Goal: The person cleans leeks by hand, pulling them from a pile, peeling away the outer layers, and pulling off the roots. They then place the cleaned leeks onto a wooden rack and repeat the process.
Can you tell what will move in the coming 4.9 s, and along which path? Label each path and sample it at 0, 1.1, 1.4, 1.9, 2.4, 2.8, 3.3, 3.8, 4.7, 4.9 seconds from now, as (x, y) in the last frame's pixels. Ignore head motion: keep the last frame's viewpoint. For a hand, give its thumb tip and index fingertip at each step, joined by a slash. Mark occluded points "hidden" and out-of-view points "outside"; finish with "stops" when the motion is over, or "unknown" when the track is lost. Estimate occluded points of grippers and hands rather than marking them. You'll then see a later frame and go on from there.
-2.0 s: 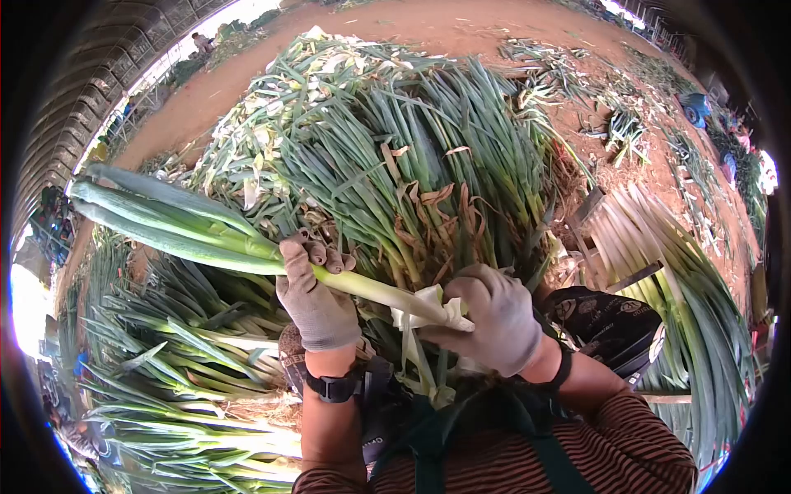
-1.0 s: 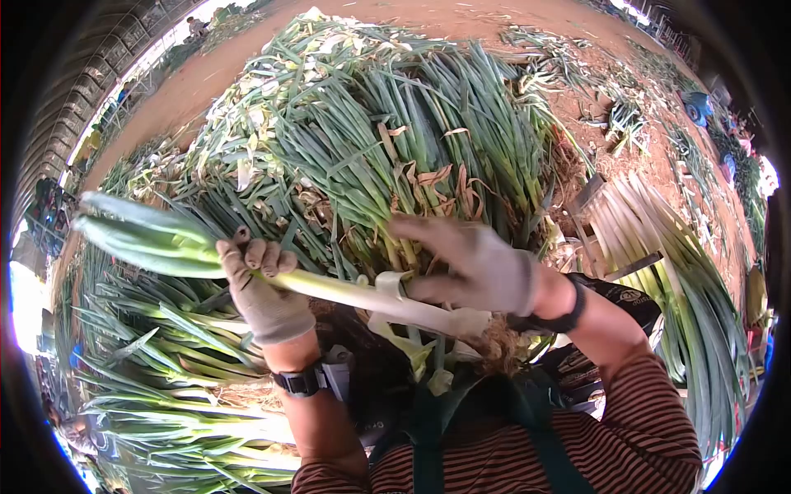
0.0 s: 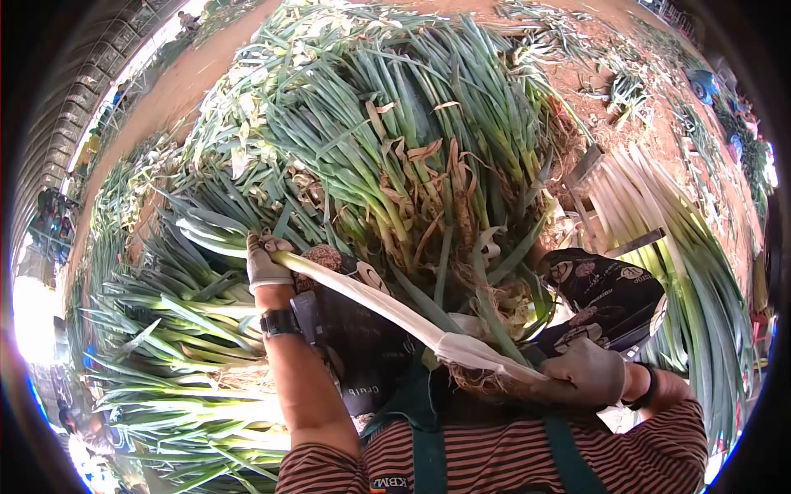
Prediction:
leek with long white stalk: (315, 272) (255, 339) (250, 354) (261, 374) (268, 385) (194, 314) (192, 366) stops
large leek with fanned leaves: hidden hidden hidden hidden hidden hidden hidden (449, 158) (443, 142) (411, 148)
left hand: (249, 228)/(263, 231) (206, 365)/(203, 342) (207, 372)/(198, 351) (226, 402)/(204, 388) (234, 396)/(217, 392) (137, 338)/(135, 319) (143, 346)/(145, 328) (313, 181)/(319, 180) (366, 173)/(370, 179) (371, 166)/(395, 167)
right hand: (535, 393)/(560, 384) (380, 295)/(377, 275) (341, 292)/(338, 275) (356, 272)/(354, 266) (509, 207)/(510, 210) (422, 243)/(424, 220) (451, 243)/(454, 238) (428, 290)/(421, 284) (462, 235)/(453, 226) (454, 292)/(442, 267)

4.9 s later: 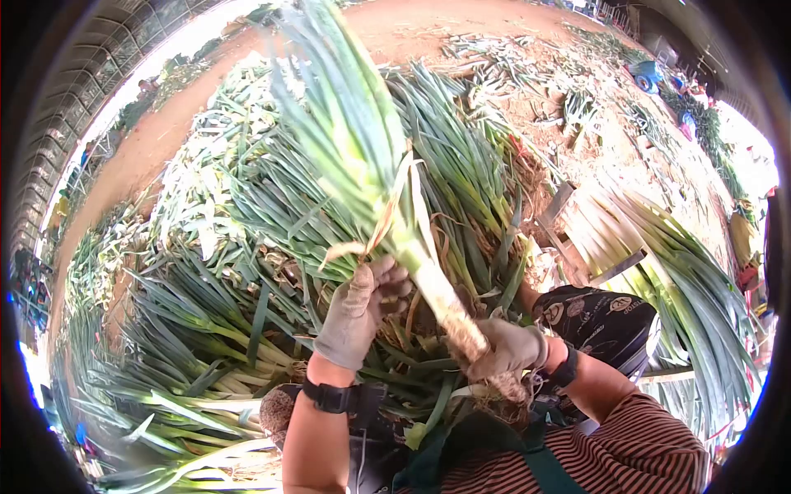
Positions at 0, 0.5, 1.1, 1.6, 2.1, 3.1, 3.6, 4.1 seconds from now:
large leek with fanned leaves: (402, 241) (359, 288) (326, 287) (339, 260) (334, 287) (301, 290) (328, 292) (345, 273)
left hand: (367, 272)/(388, 265) (358, 302)/(357, 279) (317, 297)/(311, 287) (379, 318)/(378, 306) (319, 285)/(314, 268) (276, 282)/(272, 270) (303, 279)/(310, 268) (339, 292)/(328, 275)
right hand: (466, 375)/(448, 352) (394, 291)/(385, 295) (478, 311)/(490, 286) (409, 364)/(403, 347) (433, 355)/(442, 328) (488, 316)/(512, 291) (420, 385)/(428, 382) (439, 360)/(442, 326)

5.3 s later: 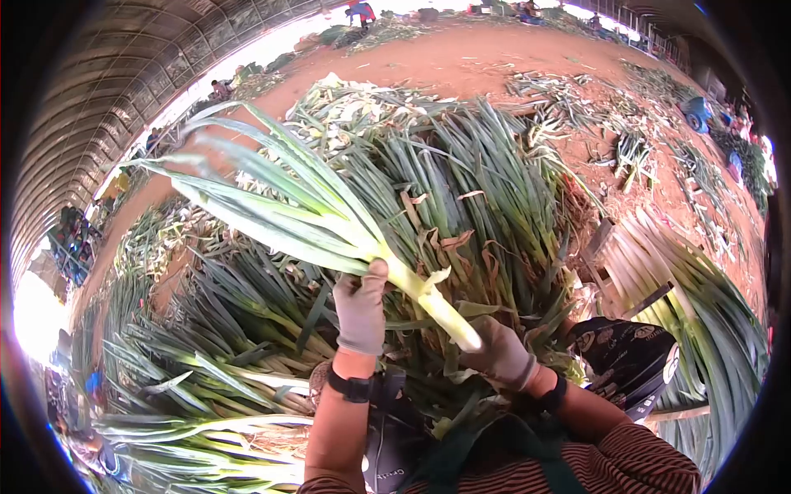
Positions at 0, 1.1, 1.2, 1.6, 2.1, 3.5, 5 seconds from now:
large leek with fanned leaves: (389, 266) (454, 239) (455, 241) (369, 285) (366, 297) (365, 350) (341, 344)
left hand: (372, 262)/(376, 256) (433, 354)/(440, 351) (403, 350)/(413, 350) (364, 266)/(361, 257) (360, 287)/(350, 262) (303, 302)/(315, 302) (300, 318)/(301, 331)
right hand: (461, 359)/(466, 334) (491, 317)/(503, 297) (497, 320)/(508, 298) (496, 339)/(493, 317) (431, 290)/(436, 288) (531, 416)/(548, 405) (580, 437)/(578, 429)

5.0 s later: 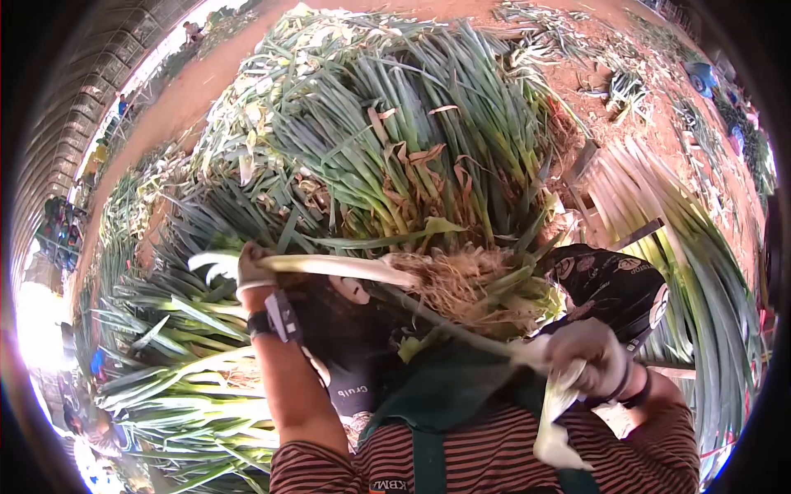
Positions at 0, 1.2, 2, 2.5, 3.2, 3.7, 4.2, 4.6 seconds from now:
large leek with fanned leaves: (297, 264) (299, 263) (279, 345) (281, 354) (285, 369) (289, 382) (261, 418) (189, 408)
left hand: (255, 240)/(256, 254) (230, 248)/(233, 254) (219, 351)/(234, 337) (224, 351)/(236, 339) (246, 369)/(226, 376) (262, 406)/(231, 401) (216, 416)/(206, 411) (145, 420)/(143, 409)
right hand: (545, 381)/(545, 369) (526, 294)/(539, 244) (384, 278)/(383, 254) (388, 279)/(389, 273) (394, 255)/(396, 246) (422, 226)/(423, 217) (412, 261)/(408, 247) (467, 239)/(474, 238)

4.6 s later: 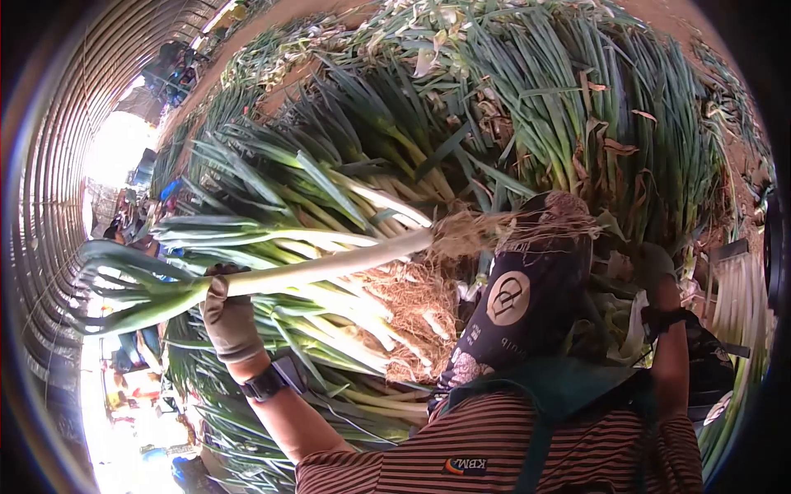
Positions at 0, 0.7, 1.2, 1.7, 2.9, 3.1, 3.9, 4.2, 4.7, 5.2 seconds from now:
large leek with fanned leaves: (272, 279) (289, 237) stops
rack with upright posts: (717, 340) (717, 340) (717, 340) (717, 340) (691, 341) (688, 332) (695, 369) (693, 363) (716, 325) (712, 337)
left hand: (215, 284)/(217, 269) (349, 370)/(357, 364) (446, 123)/(445, 105) (572, 123)/(572, 121) (747, 303)/(752, 289) (743, 358)/(753, 346) unknown
right hand: (634, 255)/(637, 257) (606, 226)/(608, 219) (558, 303)/(567, 305) (622, 216)/(625, 224) (667, 463)/(661, 469) (661, 461)/(661, 468) (668, 486)/(666, 490) (668, 481)/(667, 486) (689, 443)/(690, 448) (606, 421)/(601, 428)

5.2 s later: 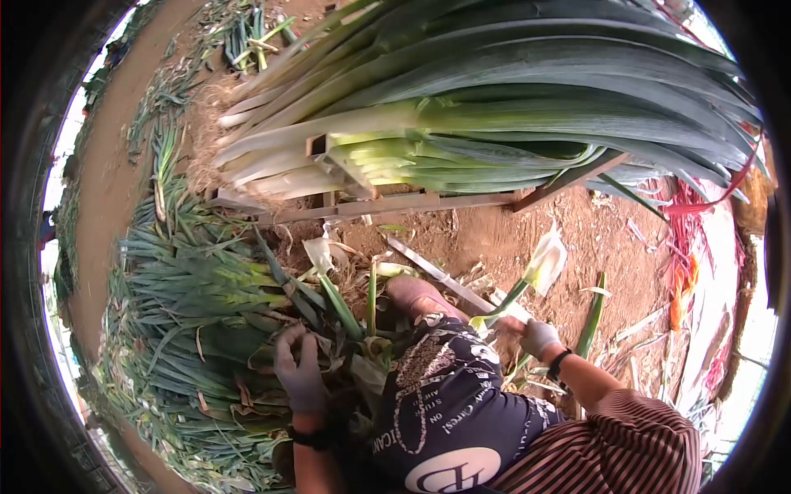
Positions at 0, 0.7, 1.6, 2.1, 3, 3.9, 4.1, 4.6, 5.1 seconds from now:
left hand: (311, 339)/(305, 331) (422, 433)/(416, 428) (404, 443)/(393, 437) (429, 450)/(435, 439) (419, 424)/(426, 419) (525, 486)/(523, 485) (573, 395)/(573, 391) (577, 398)/(579, 391) (522, 438)/(527, 431)
right hand: (522, 338)/(531, 333) (583, 381)/(584, 374) (547, 346)/(554, 339) (466, 358)/(476, 348) (426, 381)/(434, 374) (381, 414)/(383, 405) (362, 474)/(365, 462) (460, 456)/(456, 449) (423, 444)/(425, 437)

